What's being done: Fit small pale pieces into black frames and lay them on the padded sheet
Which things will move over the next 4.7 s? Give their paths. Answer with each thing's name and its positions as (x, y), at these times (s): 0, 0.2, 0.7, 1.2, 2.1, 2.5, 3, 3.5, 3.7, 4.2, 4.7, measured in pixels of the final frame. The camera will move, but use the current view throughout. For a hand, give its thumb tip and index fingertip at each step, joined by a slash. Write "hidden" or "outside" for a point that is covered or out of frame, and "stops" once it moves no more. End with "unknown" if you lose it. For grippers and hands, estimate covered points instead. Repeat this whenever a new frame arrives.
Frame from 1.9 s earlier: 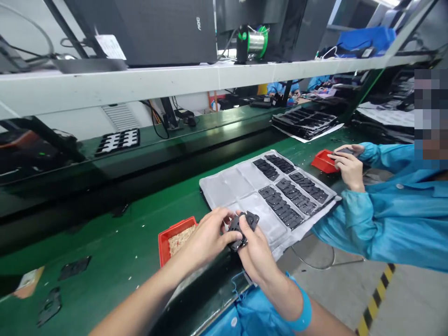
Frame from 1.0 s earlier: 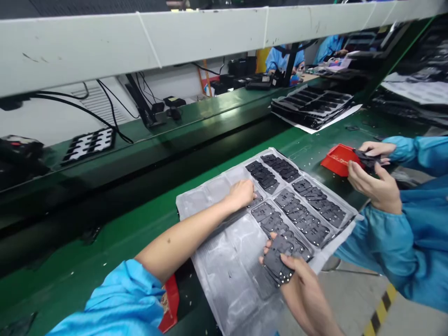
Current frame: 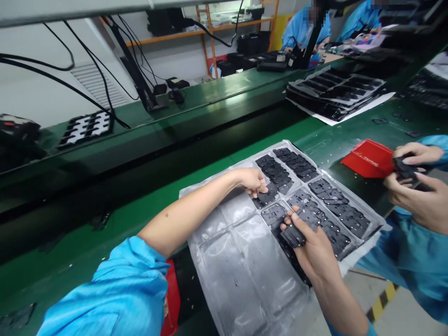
stack of black frames: (293, 234) (298, 225) (307, 228) (311, 232) (302, 236) (298, 236) (297, 239) (288, 241) (292, 241) stops
black plastic frame: hidden hidden (279, 220) (278, 227) (272, 235) (269, 234) (265, 238) (259, 240) (261, 243) stops
left hand: (269, 198)/(263, 192) (282, 211)/(270, 207) (274, 227)/(267, 227) (272, 232)/(263, 235) (264, 241)/(258, 237) (258, 243)/(258, 247) (261, 246)/(252, 241) (253, 256)/(244, 250) (255, 253)/(249, 257) (257, 249)/(244, 256) (257, 248)/(244, 264)
right hand: (291, 213)/(294, 209) (283, 210)/(288, 209) (280, 218)/(291, 218) (280, 224)/(293, 223) (274, 233)/(287, 229) (270, 233)/(284, 230) (269, 237)/(281, 233) (263, 239)/(273, 238) (263, 240)/(276, 237) (262, 240)/(275, 234) (262, 240)/(275, 238)

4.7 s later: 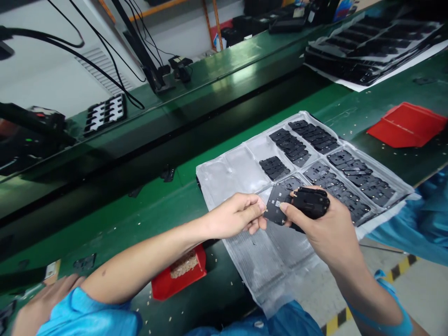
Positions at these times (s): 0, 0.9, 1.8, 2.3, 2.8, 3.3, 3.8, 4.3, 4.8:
stack of black frames: (310, 203) (306, 204) (307, 210) (299, 199) (298, 194) (290, 181) (289, 176) (283, 159) (275, 149)
black plastic frame: (278, 204) (275, 207) (267, 153) (270, 159) hidden hidden hidden hidden hidden
left hand: (276, 207)/(264, 221) (268, 218)/(261, 228) (261, 156)/(254, 160) (270, 161)/(264, 155) (277, 162)/(270, 162) (294, 166)/(282, 166) (267, 154)/(265, 146) (271, 143)/(266, 141) (271, 139)/(266, 140)
right hand: (280, 202)/(294, 200) (278, 204)/(290, 201) (296, 194)/(295, 194) (297, 190)/(295, 188) (293, 182)/(295, 180) (286, 163)/(289, 164) (292, 167)/(293, 164) (282, 143)/(289, 144) (278, 133)/(277, 134)

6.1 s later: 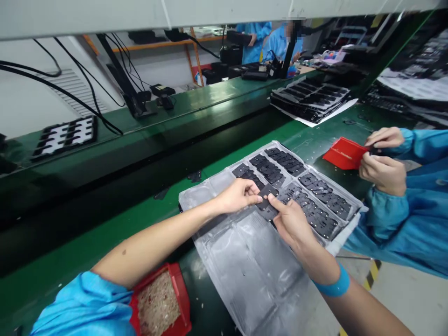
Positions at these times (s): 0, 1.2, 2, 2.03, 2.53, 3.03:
stack of black frames: (270, 200) (330, 291) (325, 275) (322, 273) (348, 272) (326, 269)
left hand: (264, 198)/(258, 198) (291, 266)/(285, 271) (288, 270)/(282, 262) (288, 271)/(282, 262) (281, 268)/(277, 262) (300, 266)/(290, 260)
right hand: (266, 193)/(268, 191) (330, 288)/(318, 271) (309, 276)/(307, 263) (303, 277)/(305, 263) (324, 276)/(328, 267) (305, 272)/(309, 259)

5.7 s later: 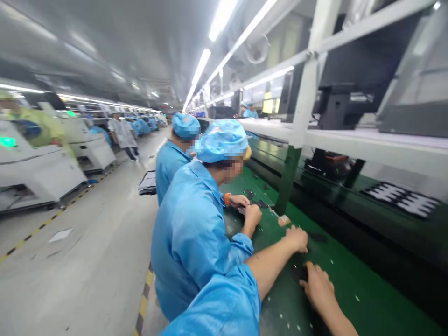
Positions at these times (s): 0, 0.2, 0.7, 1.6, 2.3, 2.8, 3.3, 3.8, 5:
black plastic frame: (305, 273) (306, 276) (356, 285) hidden hidden hidden hidden hidden hidden
left hand: (311, 247)/(309, 241) (306, 257)/(302, 246) (317, 260)/(312, 253) unknown
right hand: (305, 282)/(300, 272) (304, 281)/(304, 277) (343, 279)/(348, 289) unknown

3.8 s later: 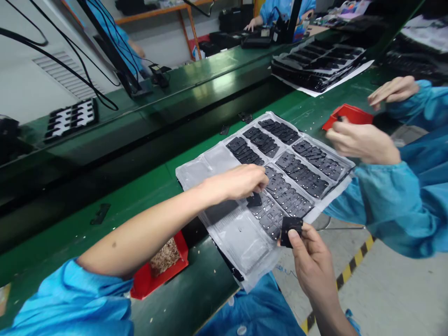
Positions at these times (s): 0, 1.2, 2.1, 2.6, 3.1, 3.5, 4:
stack of black frames: (291, 231) (281, 221) hidden hidden hidden hidden hidden
black plastic frame: hidden hidden hidden hidden outside (106, 317) (112, 283)
left hand: (259, 191)/(258, 198) (251, 186)/(253, 185) (169, 188)/(170, 184) unknown
right hand: (290, 231)/(286, 224) (279, 222)/(277, 215) unknown

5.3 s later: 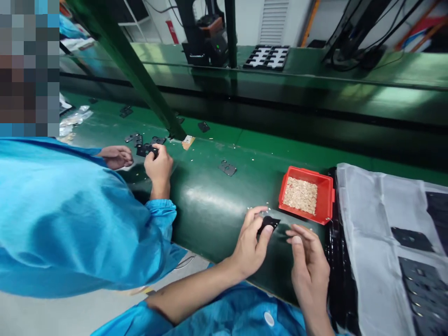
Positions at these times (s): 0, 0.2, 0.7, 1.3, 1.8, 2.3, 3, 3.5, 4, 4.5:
black plastic frame: (269, 225) (263, 213) (288, 246) (287, 245) (296, 244) (302, 255) (304, 255) (294, 246) (293, 247) (291, 248)
left hand: (269, 227)/(275, 218) (261, 217)/(267, 216) (279, 244)/(284, 243) (288, 247)/(285, 244) (306, 246)/(291, 251) (313, 257)/(287, 262) (313, 255)/(291, 261) (296, 245)/(284, 250) (281, 234)/(275, 247) (279, 233)/(272, 246)
right hand: (294, 236)/(292, 226) (294, 239)/(287, 230) (296, 249)/(290, 236) (299, 261)/(302, 241) (306, 256)/(308, 253) (325, 270)/(326, 263) (327, 268)/(324, 261) (318, 261)/(322, 251) (299, 260)/(306, 249) (297, 264)/(303, 251)

